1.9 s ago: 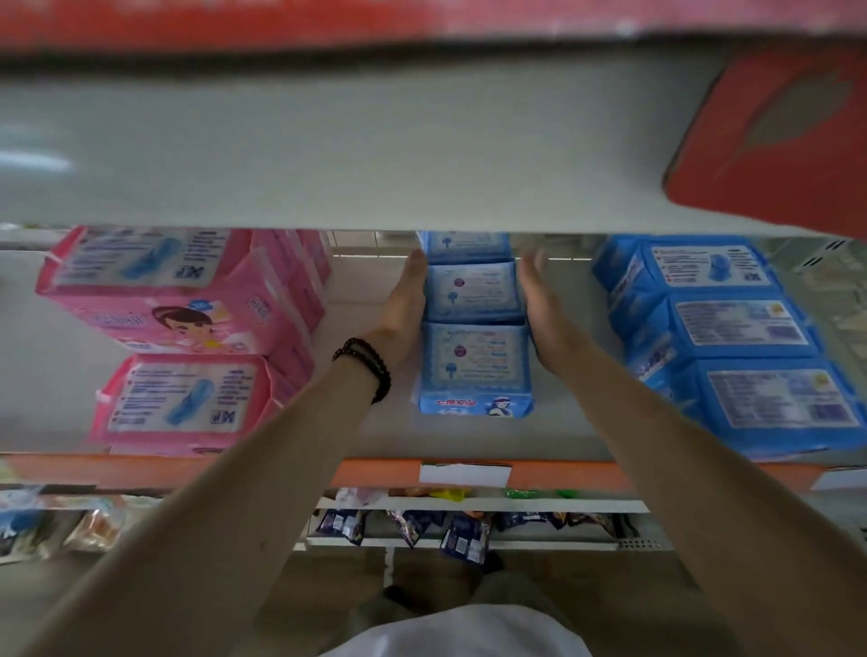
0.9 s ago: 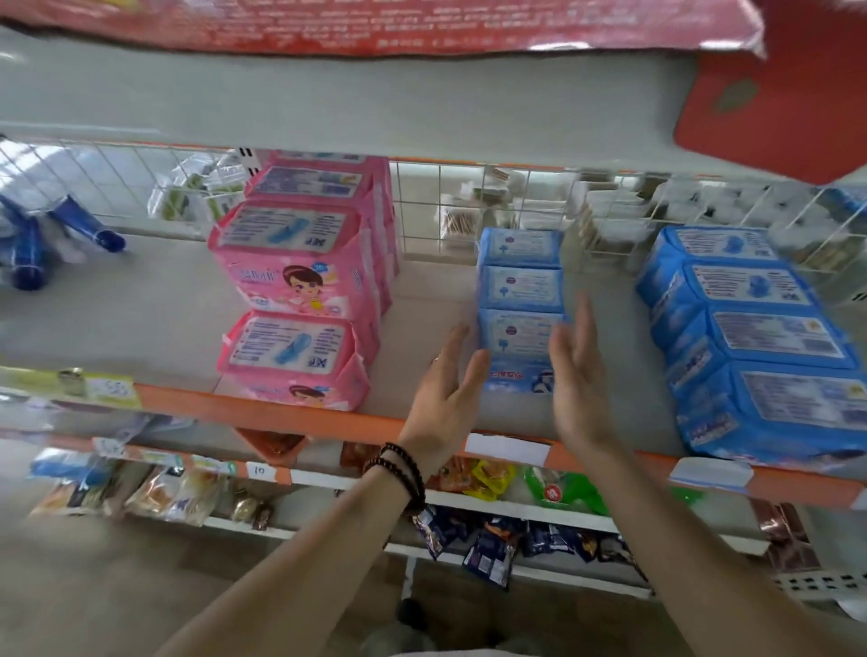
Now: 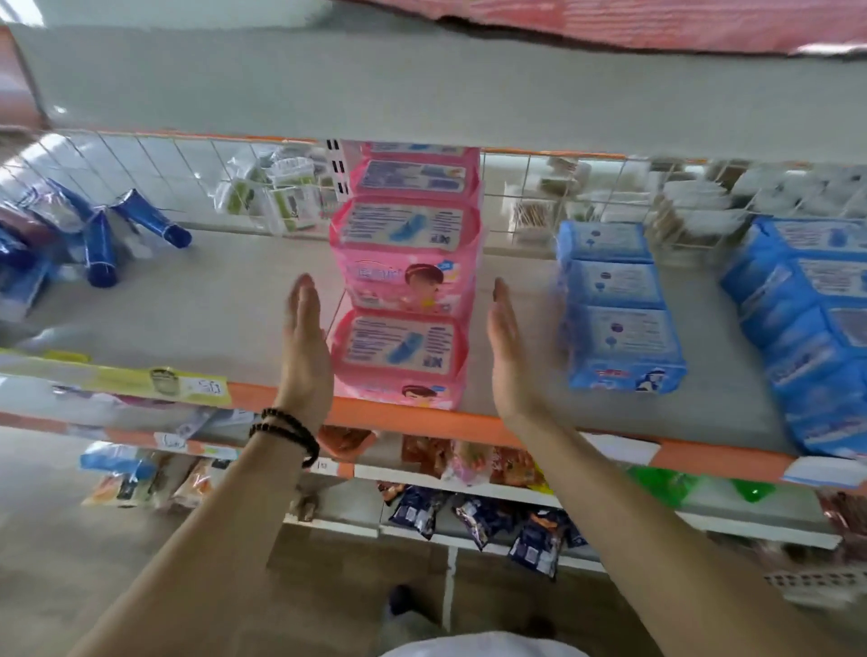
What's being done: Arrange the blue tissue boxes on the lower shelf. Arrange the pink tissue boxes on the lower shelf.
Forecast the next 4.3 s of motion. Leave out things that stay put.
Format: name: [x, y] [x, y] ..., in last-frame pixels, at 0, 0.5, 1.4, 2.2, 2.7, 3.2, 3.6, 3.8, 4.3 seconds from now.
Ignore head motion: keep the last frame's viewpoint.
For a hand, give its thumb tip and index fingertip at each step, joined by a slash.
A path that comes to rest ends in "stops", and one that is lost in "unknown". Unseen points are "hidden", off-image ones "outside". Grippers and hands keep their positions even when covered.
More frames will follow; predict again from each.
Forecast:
left hand: [309, 287]/[307, 273] [313, 254]/[349, 253] [359, 155]/[388, 188] [317, 243]/[358, 233] [350, 285]/[328, 269] [671, 471]/[601, 356] outside unknown
right hand: [493, 307]/[503, 274] [483, 279]/[483, 268] [511, 163]/[459, 182] [507, 264]/[464, 259] [475, 312]/[502, 282] [756, 483]/[754, 344] outside unknown

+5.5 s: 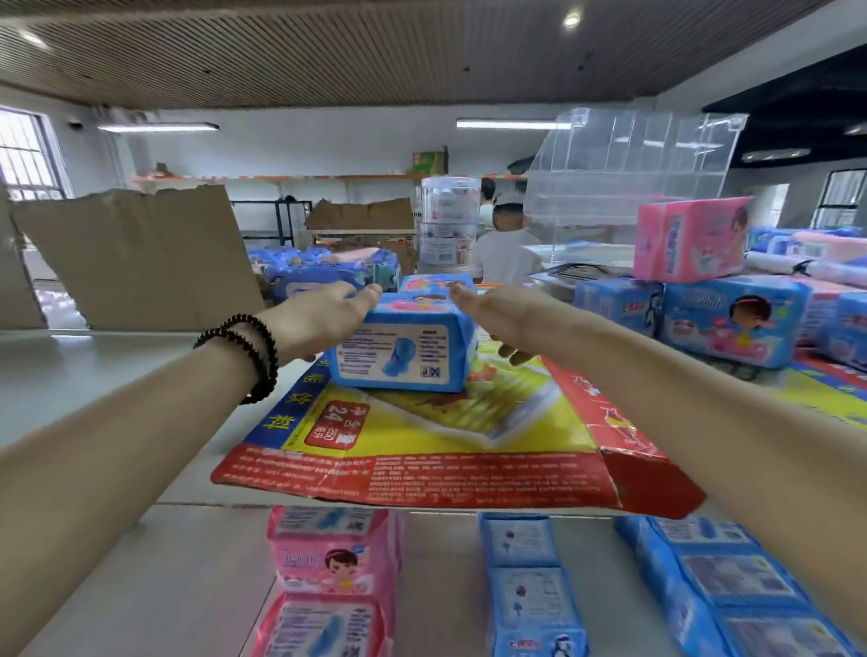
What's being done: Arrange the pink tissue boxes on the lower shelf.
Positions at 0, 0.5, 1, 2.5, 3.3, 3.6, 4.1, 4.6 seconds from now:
blue tissue pack with cartoon girl: [402, 341] [407, 320] [476, 282] outside outside outside [782, 560] [733, 510]
left hand: [382, 281]/[366, 296] [374, 237]/[370, 301] [430, 237]/[433, 284] outside outside outside/[703, 642] [739, 566]/[721, 535] [710, 516]/[692, 487]
right hand: [447, 282]/[474, 314] [437, 281]/[453, 313] [544, 287]/[534, 305] outside outside outside outside/[844, 578] [762, 512]/[759, 511]

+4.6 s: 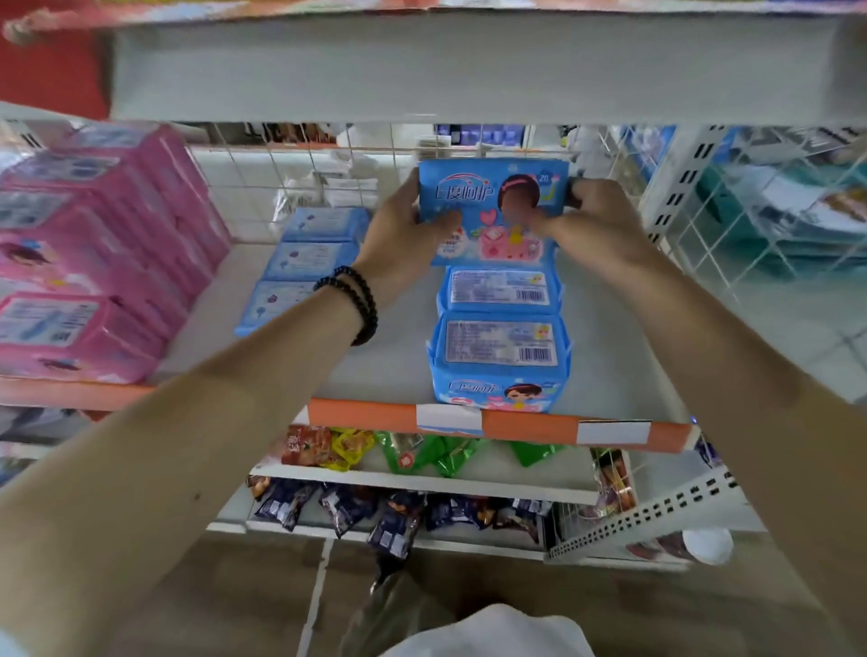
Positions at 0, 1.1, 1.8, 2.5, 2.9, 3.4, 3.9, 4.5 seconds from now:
blue tissue pack with cartoon girl: [492, 210] [499, 164] [504, 171] [494, 184] stops
left hand: [457, 216]/[455, 183] [462, 184]/[460, 153] [465, 187]/[461, 161] [470, 227]/[447, 174] [470, 295]/[458, 218] [225, 485]/[238, 352] [103, 601]/[134, 390] unknown
right hand: [507, 205]/[523, 211] [528, 171]/[535, 142] [531, 183]/[540, 171] [508, 189]/[551, 162] [482, 273]/[531, 190] [234, 449]/[332, 316] [147, 636]/[279, 393] unknown

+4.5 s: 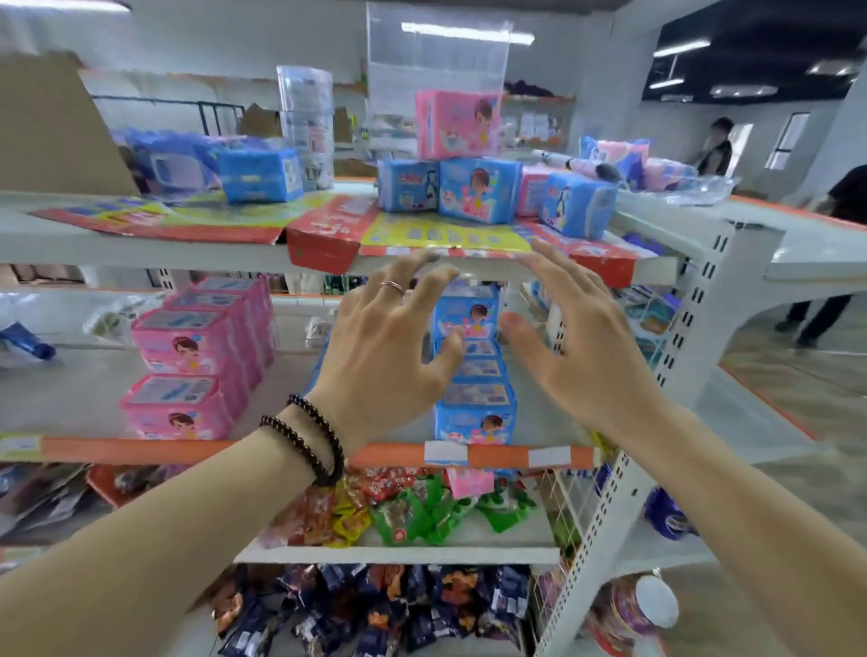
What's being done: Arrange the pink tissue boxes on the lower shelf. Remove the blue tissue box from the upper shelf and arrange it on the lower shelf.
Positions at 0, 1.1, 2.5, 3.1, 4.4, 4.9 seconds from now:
pink tissue pack with cartoon girl: [458, 125] [458, 125] [456, 117] [432, 85] [346, 408] [338, 443]
left hand: [459, 327]/[451, 274] [362, 187]/[371, 153] [446, 136]/[427, 127] [405, 117]/[400, 109] [308, 407]/[312, 382] [301, 444]/[305, 416]
right hand: [502, 315]/[519, 252] [426, 181]/[441, 140] [480, 131]/[479, 124] [467, 65]/[491, 69] [375, 413]/[400, 356] [369, 438]/[389, 390]

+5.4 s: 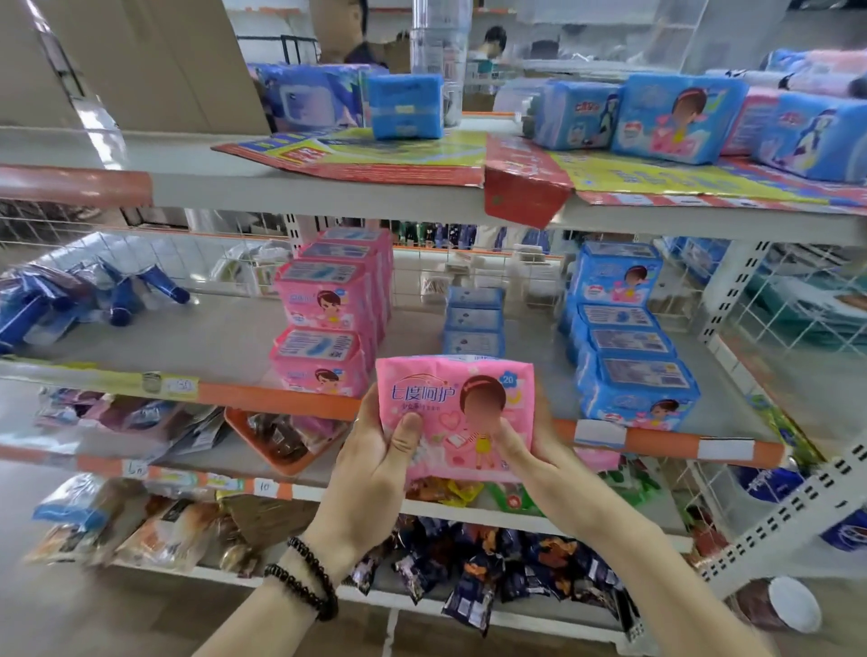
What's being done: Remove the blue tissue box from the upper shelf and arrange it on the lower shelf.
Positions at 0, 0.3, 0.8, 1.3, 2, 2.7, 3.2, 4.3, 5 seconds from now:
pink tissue pack with cartoon girl: [455, 417] [354, 417] [318, 414] [339, 353] [303, 326] [313, 317] [315, 316] [312, 316] [299, 314]
left hand: [417, 409]/[414, 379] [315, 410]/[325, 389] [277, 410]/[290, 388] [310, 365]/[315, 347] [276, 344]/[278, 324] [292, 342]/[290, 310] [292, 342]/[287, 309] [287, 341]/[282, 307] [273, 337]/[265, 299]
right hand: [498, 421]/[496, 375] [385, 421]/[395, 380] [350, 416]/[361, 389] [372, 372]/[368, 338] [311, 340]/[331, 313] [317, 330]/[342, 306] [321, 333]/[346, 308] [317, 340]/[343, 312] [301, 336]/[373, 297]

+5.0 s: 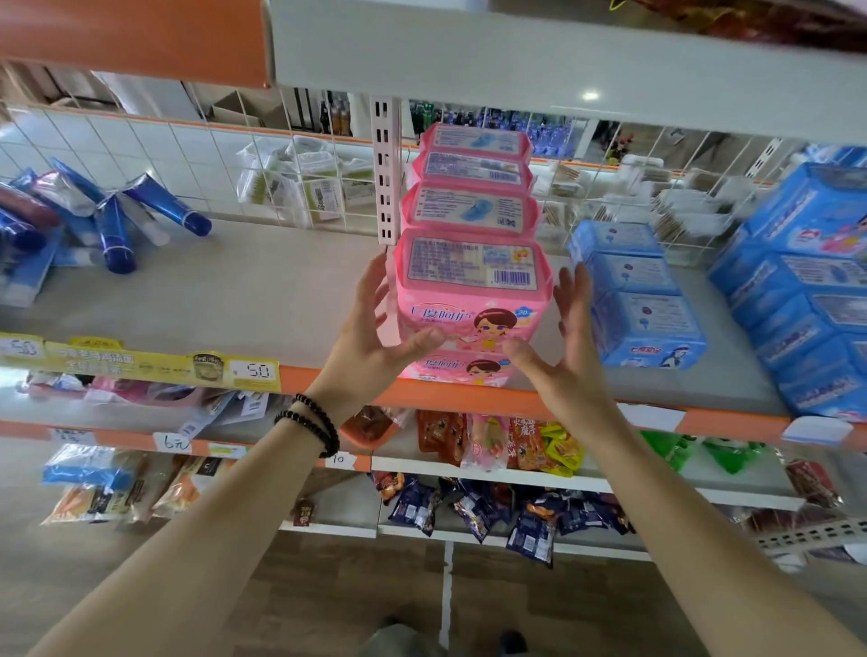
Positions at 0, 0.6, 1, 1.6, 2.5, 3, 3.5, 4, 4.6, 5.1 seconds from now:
left hand: [446, 330]/[392, 254] [463, 287]/[432, 235] [464, 293]/[435, 243] [390, 254]/[389, 229] [389, 217]/[445, 232] [397, 294]/[393, 267] [428, 336]/[429, 333] [419, 341]/[425, 330] [412, 327]/[370, 279] [388, 273]/[428, 272]
right hand: [505, 335]/[585, 261] [478, 307]/[503, 259] [472, 313]/[502, 265] [550, 267]/[533, 256] [562, 235]/[507, 238] [564, 316]/[557, 290] [508, 347]/[498, 330] [510, 355]/[503, 332] [530, 332]/[548, 302] [562, 300]/[518, 282]

